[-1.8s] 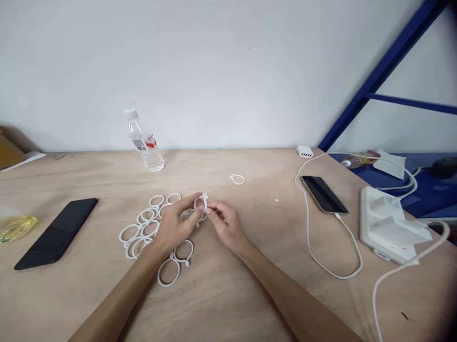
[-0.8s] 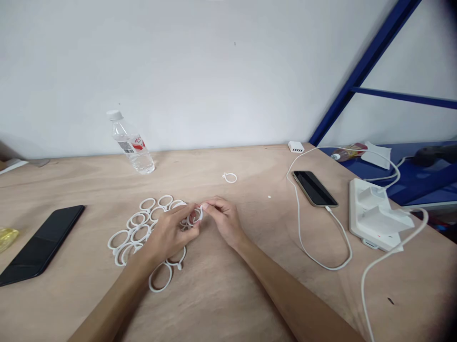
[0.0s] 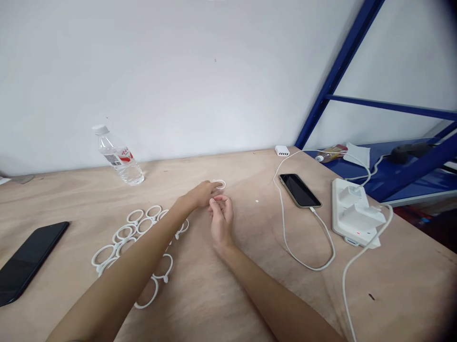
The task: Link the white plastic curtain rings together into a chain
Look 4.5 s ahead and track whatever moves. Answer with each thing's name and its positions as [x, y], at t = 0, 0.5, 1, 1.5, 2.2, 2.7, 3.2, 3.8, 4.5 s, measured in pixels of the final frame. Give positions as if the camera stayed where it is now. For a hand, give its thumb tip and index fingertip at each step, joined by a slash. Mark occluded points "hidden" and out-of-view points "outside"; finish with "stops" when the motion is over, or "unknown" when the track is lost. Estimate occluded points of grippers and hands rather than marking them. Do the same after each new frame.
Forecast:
white plastic curtain ring: [218, 185] [204, 204] [183, 224] [180, 229] [165, 221] hidden hidden hidden hidden
pile of white curtain rings: [133, 242] [133, 242] [133, 242] [133, 242] [149, 245] [148, 248] [177, 218] [184, 198] [169, 197]
left hand: [215, 193]/[223, 188] [205, 209]/[202, 204] [185, 226]/[181, 219] [184, 228]/[183, 222] [148, 303]/[132, 240] [139, 319]/[129, 242] [180, 248]/[169, 204] [188, 219]/[173, 188] [174, 261]/[184, 247]
right hand: [213, 199]/[215, 200] [212, 199]/[216, 199] [188, 212]/[188, 221] [188, 213]/[189, 224] [180, 226]/[177, 229] [181, 257]/[193, 218] [187, 250]/[204, 211] [196, 219]/[203, 197] [199, 210]/[200, 209]

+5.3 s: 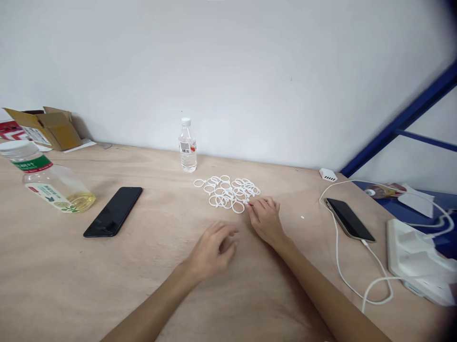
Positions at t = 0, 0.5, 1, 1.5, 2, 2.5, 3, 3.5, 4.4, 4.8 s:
white plastic curtain ring: hidden [249, 202] [229, 220] [219, 230] [221, 229] [214, 234] [200, 256] stops
white plastic curtain ring: [238, 207] [238, 207] [238, 207] [238, 207] [238, 207] [235, 210] [225, 220] [219, 225] [204, 243] [204, 243]
white plastic curtain ring: hidden hidden [254, 203] [254, 203] [254, 203] [254, 203] [254, 203] [254, 203] [246, 206] [221, 230]
right hand: [249, 205]/[247, 206] [245, 199]/[244, 203] [233, 220]/[231, 228] [221, 234]/[229, 247] [234, 220]/[229, 222] [238, 218]/[233, 219] [228, 230]/[229, 232] [222, 230]/[229, 247] [247, 211]/[244, 212] [223, 226]/[225, 240]

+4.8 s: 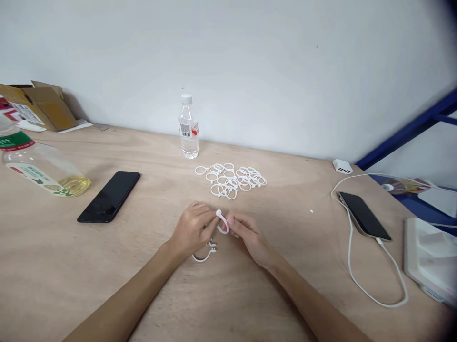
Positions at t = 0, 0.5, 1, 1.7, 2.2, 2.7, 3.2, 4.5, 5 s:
white plastic curtain ring: [223, 222] [214, 219] [227, 271] stops
white plastic curtain ring: hidden [230, 194] [230, 194] [220, 210] [218, 212] [214, 218] [217, 229] [217, 238] [217, 238]
white plastic curtain ring: hidden hidden hidden hidden hidden hidden hidden [213, 214] [218, 222]
left hand: [218, 215]/[217, 227] [215, 210]/[212, 229] [211, 223]/[230, 218] [218, 209]/[217, 214] [214, 208]/[215, 212] [213, 210]/[210, 225] [215, 224]/[224, 228] [212, 208]/[212, 221] [203, 213]/[219, 212]
right hand: [225, 219]/[227, 233] [220, 221]/[223, 240] [235, 207]/[232, 194] [231, 222]/[217, 218] [228, 218]/[222, 217] [219, 221]/[223, 234] [222, 221]/[224, 234] [219, 225]/[218, 238] [223, 225]/[218, 228]

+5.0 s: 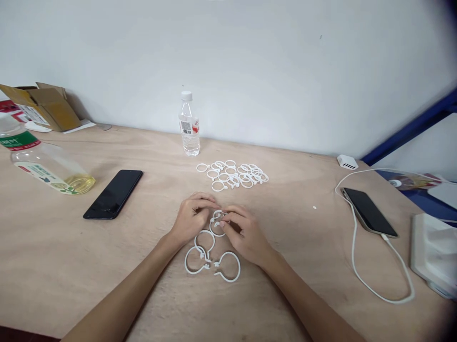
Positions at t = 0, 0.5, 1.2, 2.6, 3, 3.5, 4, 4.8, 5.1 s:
white plastic curtain ring: [220, 219] [220, 229] stops
white plastic curtain ring: [218, 186] [224, 189] [239, 213] [227, 215] stops
white plastic curtain ring: hidden hidden hidden hidden [233, 184] [227, 184] [235, 198] [226, 207] [221, 214]
left hand: [205, 210]/[220, 209] [218, 193]/[221, 194] [233, 209]/[230, 215] [216, 211]/[226, 213] [237, 192]/[237, 188] [232, 188]/[234, 189] [231, 200]/[237, 192] [227, 203]/[231, 206] [214, 194]/[225, 188]
right hand: [224, 221]/[219, 225] [241, 203]/[236, 200] [234, 212]/[234, 218] [237, 214]/[227, 214] [239, 213]/[230, 210] [243, 209]/[241, 193] [240, 204]/[237, 207] [235, 208]/[231, 216] [228, 215]/[224, 215]

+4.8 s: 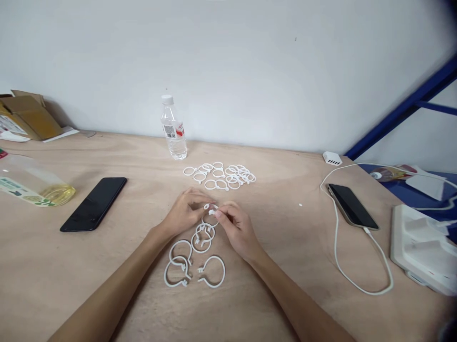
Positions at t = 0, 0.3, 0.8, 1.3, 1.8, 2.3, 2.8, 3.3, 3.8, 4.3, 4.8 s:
white plastic curtain ring: [210, 210] [205, 218] [202, 219] [202, 219] [202, 219] [202, 219] [202, 219] [202, 219] hidden hidden hidden
white plastic curtain ring: [210, 184] [210, 184] [197, 188] [201, 182] [217, 206] [215, 208] [214, 203] [204, 225] hidden hidden hidden
white plastic curtain ring: hidden hidden hidden [213, 183] [213, 183] [213, 183] [213, 183] [209, 182] [222, 198] [211, 205] [215, 206]
left hand: [211, 206]/[216, 209] [198, 198]/[210, 191] [195, 188]/[196, 191] [201, 180]/[208, 186] [215, 203]/[218, 207] [214, 204]/[207, 218] [214, 206]/[211, 210] [206, 191]/[207, 183] [218, 200]/[219, 203] [216, 207]/[215, 200] [217, 211]/[214, 198]
right hand: [217, 211]/[214, 220] [211, 219]/[207, 219] [221, 209]/[218, 208] [222, 209]/[219, 205] [221, 207]/[218, 216] [214, 213]/[219, 225] [220, 207]/[217, 212] [215, 211]/[210, 218] [223, 205]/[223, 196] [214, 212]/[213, 216] [219, 208]/[215, 208]

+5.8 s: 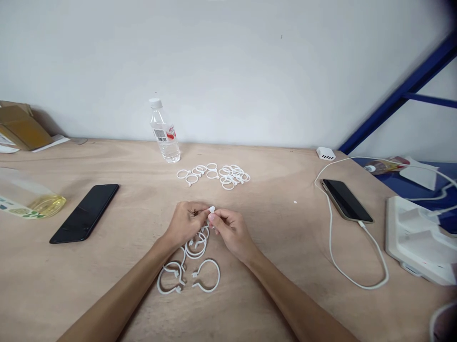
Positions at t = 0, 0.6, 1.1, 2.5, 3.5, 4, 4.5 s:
white plastic curtain ring: [228, 185] [228, 185] [228, 185] [209, 207] [217, 218] stops
white plastic curtain ring: hidden hidden hidden [228, 184] [229, 186] [217, 194] [221, 207]
left hand: [211, 208]/[208, 223] [204, 215]/[210, 206] [230, 192]/[230, 187] [209, 203]/[198, 219] [229, 191]/[226, 189] [211, 190]/[211, 194] [214, 207]/[216, 209]
right hand: [210, 213]/[213, 229] [218, 206]/[213, 204] [227, 201]/[223, 199] [214, 209]/[219, 227] [224, 202]/[214, 217] [226, 199]/[222, 201] [219, 204]/[222, 219]

